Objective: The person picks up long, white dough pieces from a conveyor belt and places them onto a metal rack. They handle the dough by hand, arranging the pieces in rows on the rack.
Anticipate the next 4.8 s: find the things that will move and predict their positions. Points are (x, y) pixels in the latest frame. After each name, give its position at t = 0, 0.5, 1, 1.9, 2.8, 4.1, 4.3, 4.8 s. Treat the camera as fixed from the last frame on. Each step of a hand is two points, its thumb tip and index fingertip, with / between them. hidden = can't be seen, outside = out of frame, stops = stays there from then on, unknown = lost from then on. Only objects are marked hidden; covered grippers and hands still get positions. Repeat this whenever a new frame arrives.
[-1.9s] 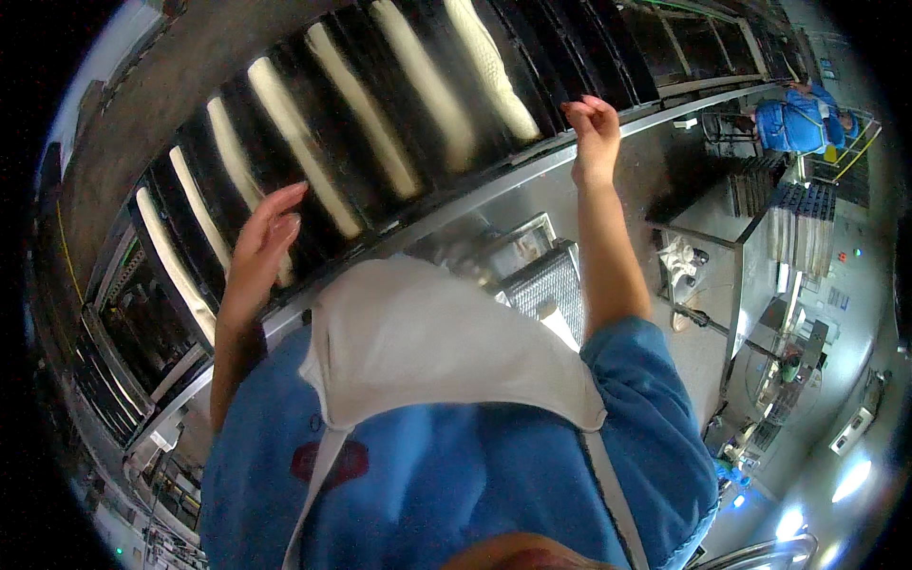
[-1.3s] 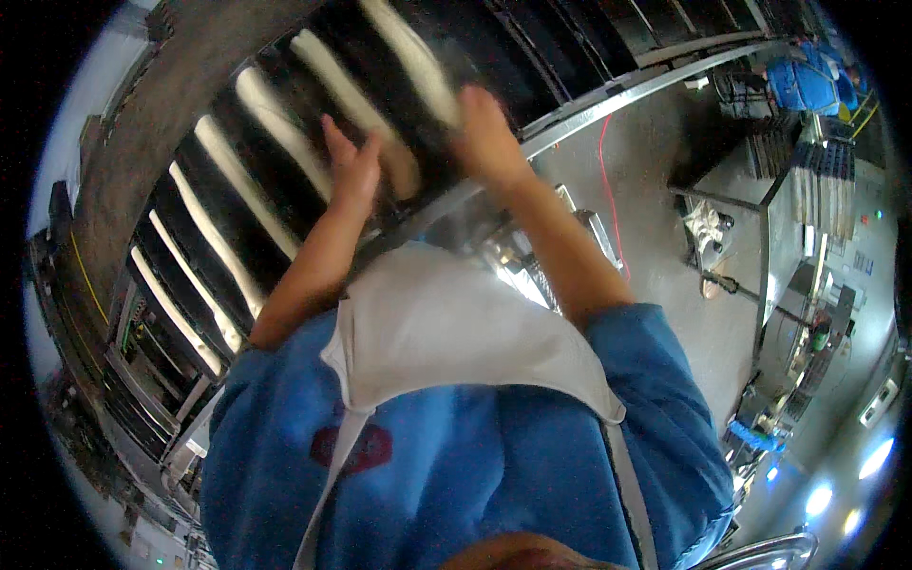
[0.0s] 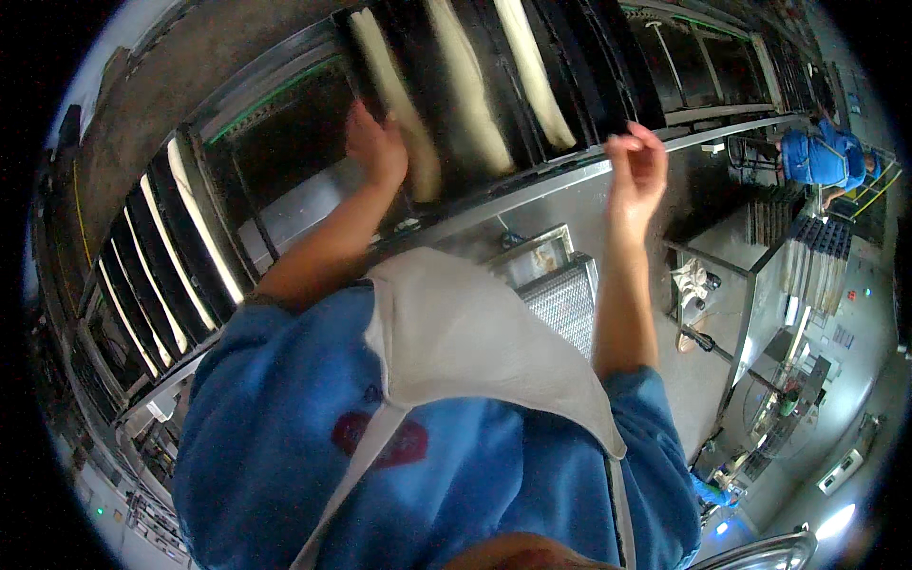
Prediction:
long white dough piece: (532, 71) (543, 58) (395, 74) stops
long white dough piece: hidden hidden hidden (852, 193) (626, 36) (456, 70) stops
long white dough piece: hidden hidden hidden hidden hidden (846, 211) (803, 95) (606, 18)
black grooved baking tray: (506, 83) (524, 72) (552, 81) (600, 67) (580, 56) (602, 63) (402, 91) (402, 91)
left hand: (393, 117)/(357, 99) (411, 108)/(375, 90) (421, 79)/(384, 64) (456, 74)/(420, 57) (440, 88)/(402, 71) (426, 74)/(395, 60) (341, 121)/(323, 112) (291, 155)/(271, 144)
right hand: (613, 142)/(632, 128) (543, 100)/(559, 90) (614, 164)/(639, 149) (854, 189)/(862, 183) (625, 70)/(642, 73) (855, 224)/(865, 216) (797, 103)/(798, 101) (613, 82)/(620, 72)

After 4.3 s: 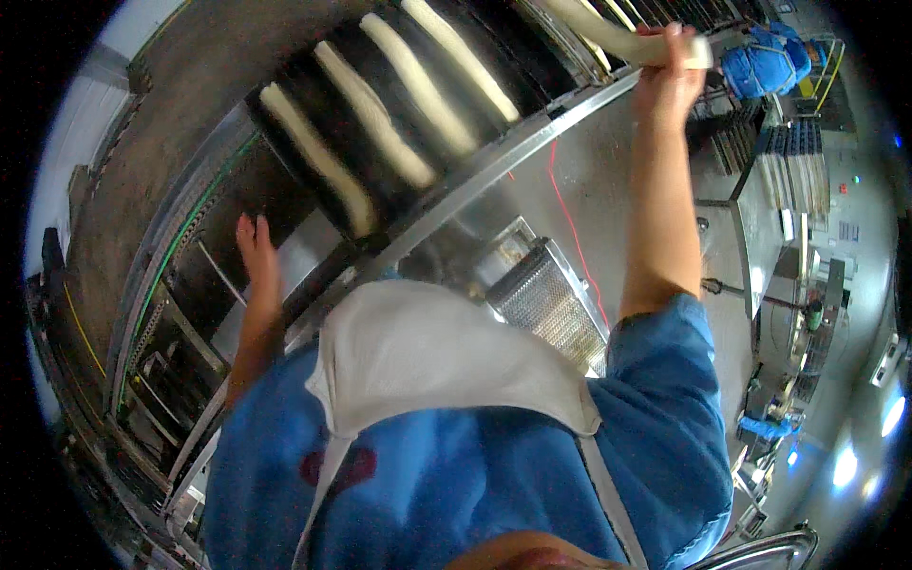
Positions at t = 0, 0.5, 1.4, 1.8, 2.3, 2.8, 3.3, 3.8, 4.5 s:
long white dough piece: (620, 40) (447, 36) (367, 138) stops
long white dough piece: hidden hidden (570, 346) (556, 328) (663, 197) (586, 25) (544, 36) (535, 43) (475, 75)
long white dough piece: hidden hidden (634, 417) (634, 417) (634, 417) (634, 417) (634, 417) (634, 417) (628, 206)
left hand: (260, 220)/(245, 215) (231, 263)/(213, 257) (329, 174)/(308, 138) (304, 196)/(285, 161) (273, 213)/(252, 193) (272, 206)/(252, 189) (285, 191)/(267, 172) (299, 171)/(280, 149) (396, 118)/(385, 93)
right hand: (674, 35)/(680, 30) (496, 84)/(501, 71) (502, 306)/(510, 300) (502, 299)/(511, 288) (705, 180)/(717, 178) (667, 56)/(691, 74) (576, 72)/(579, 67) (566, 85)/(576, 80) (632, 173)/(644, 163)

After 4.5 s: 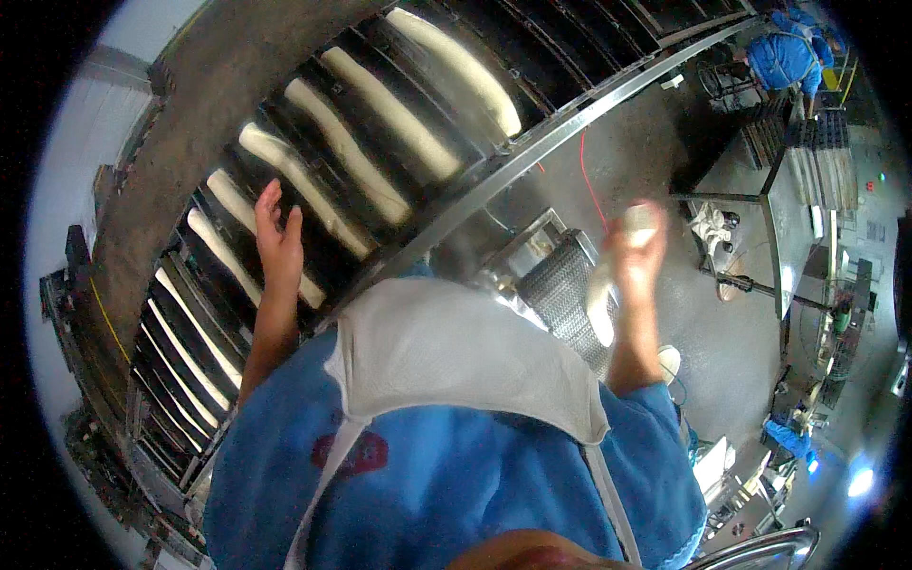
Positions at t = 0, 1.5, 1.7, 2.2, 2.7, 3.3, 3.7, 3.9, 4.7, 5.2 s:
long white dough piece: (610, 271) (393, 103) (458, 75) stops
long white dough piece: hidden hidden (641, 301) (671, 238) (610, 49) (494, 51) (513, 32) (518, 47) stops
long white dough piece: hidden hidden hidden hidden hidden hidden hidden hidden (733, 168) (597, 25)
black grooved baking tray: (534, 43) (463, 79) (478, 75) (541, 52) (516, 58) (522, 47) (551, 32) (567, 40) (581, 32) (551, 35)
left hand: (294, 208)/(276, 182) (361, 157)/(324, 145) (351, 157)/(319, 147) (388, 104)/(346, 99) (403, 116)/(375, 111) (397, 117)/(368, 113) (410, 98)/(384, 93) (416, 88)/(389, 81) (444, 74)/(414, 69) (416, 101)/(386, 95)
right hand: (615, 227)/(634, 207) (445, 132)/(434, 116) (566, 215)/(574, 193) (683, 203)/(695, 198) (673, 73)/(669, 46) (521, 99)/(525, 93) (542, 80)/(553, 67) (614, 161)/(626, 143) (750, 157)/(760, 153) (672, 40)/(672, 34)

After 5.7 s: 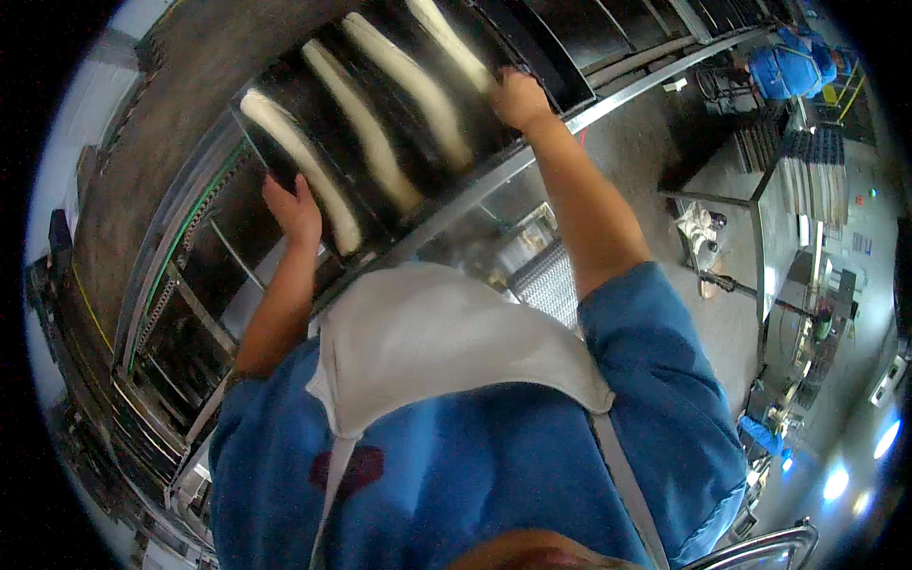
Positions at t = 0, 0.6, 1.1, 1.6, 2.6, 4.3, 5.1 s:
long white dough piece: (453, 46) (481, 52) stops
long white dough piece: hidden (614, 363) (630, 304) (661, 66) (423, 76) (341, 163) (341, 163)
long white dough piece: hidden hidden hidden hidden hidden (733, 359) (646, 31)
black grooved baking tray: (410, 100) (438, 89) (461, 77) (254, 233) stops
left hand: (302, 177)/(270, 173) (304, 155)/(275, 153) (316, 141)/(285, 141) (251, 208)/(221, 208) (230, 189)/(200, 173) (486, 175)/(485, 138) (385, 157)/(378, 138)
right hand: (496, 91)/(502, 76) (568, 281)/(584, 266) (647, 283)/(666, 276) (742, 77)/(751, 61) (457, 158)/(466, 115) (728, 369)/(739, 352) (718, 66)/(717, 68)

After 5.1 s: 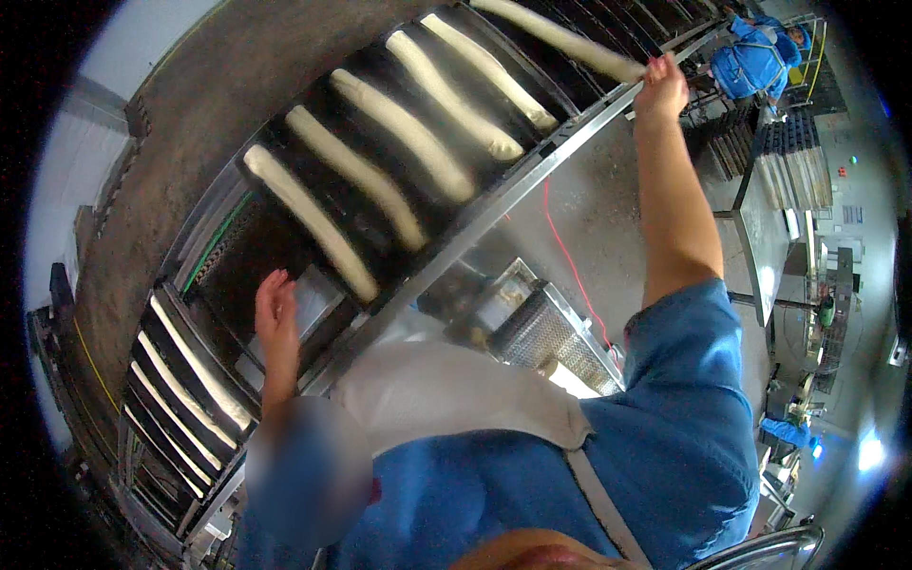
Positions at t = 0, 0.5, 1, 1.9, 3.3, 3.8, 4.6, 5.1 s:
long white dough piece: (563, 40) (432, 100) stops
long white dough piece: (573, 382) (573, 382) (548, 346) (460, 86) stops
long white dough piece: hidden hidden hidden hidden (612, 303) (621, 78) (470, 85) (479, 78)
black grooved baking tray: (606, 36) (606, 36) (606, 36) (606, 36) (507, 93) (497, 84) (475, 88) (492, 86)
left hand: (290, 290)/(280, 268) (288, 266)/(282, 242) (361, 217)/(362, 190) (385, 223)/(380, 199) (416, 126)/(368, 115) (431, 111)/(390, 102) (400, 135)/(373, 119) (397, 113)/(368, 101)
right hand: (671, 59)/(671, 62) (575, 132)/(579, 117) (515, 298)/(534, 267) (558, 90)/(565, 76) (576, 273)/(592, 261) (658, 69)/(687, 61) (472, 101)/(483, 90) (541, 193)/(554, 168)

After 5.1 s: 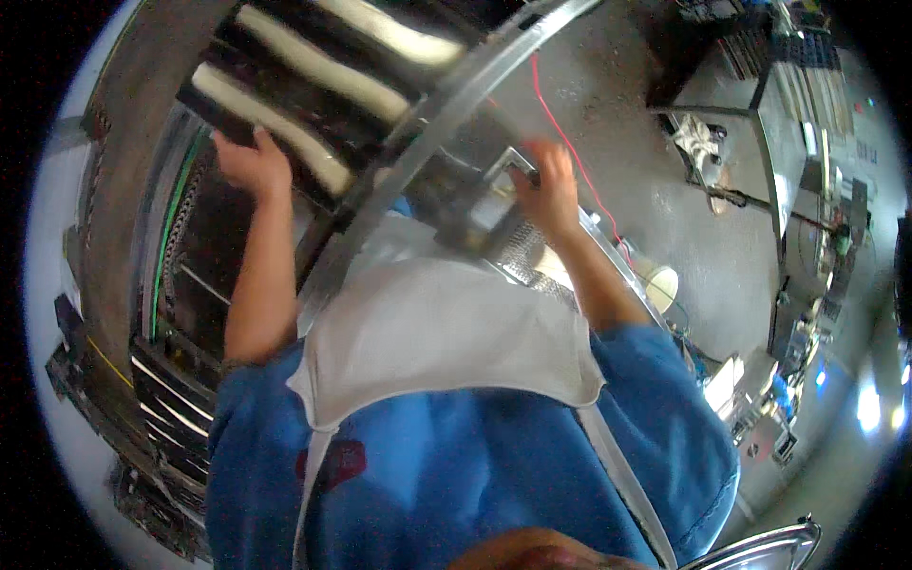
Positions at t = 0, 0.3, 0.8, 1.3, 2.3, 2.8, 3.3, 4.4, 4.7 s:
long white dough piece: (553, 268) (583, 274) (658, 165) outside outside stops
long white dough piece: hidden (646, 347) (646, 347) (646, 347) (646, 347) (581, 251) (705, 98) (330, 12) (322, 48)
black grooved baking tray: (349, 57) (365, 16) (373, 14) (344, 38) (360, 43) (384, 15) (257, 133) stops
left hand: (260, 127)/(217, 134) (267, 93)/(223, 98) (272, 93)/(230, 99) (261, 127)/(224, 128) (266, 127)/(229, 123) (277, 97)/(236, 95) (214, 170)/(177, 185) (199, 209)/(161, 227) (201, 199)/(161, 211)
right hand: (504, 178)/(520, 138) (507, 253)/(513, 222) (695, 138)/(692, 115) outside (491, 60)/(503, 27) (525, 225)/(534, 202) (819, 130)/(825, 92) (343, 29)/(370, 20) (419, 109)/(414, 72)

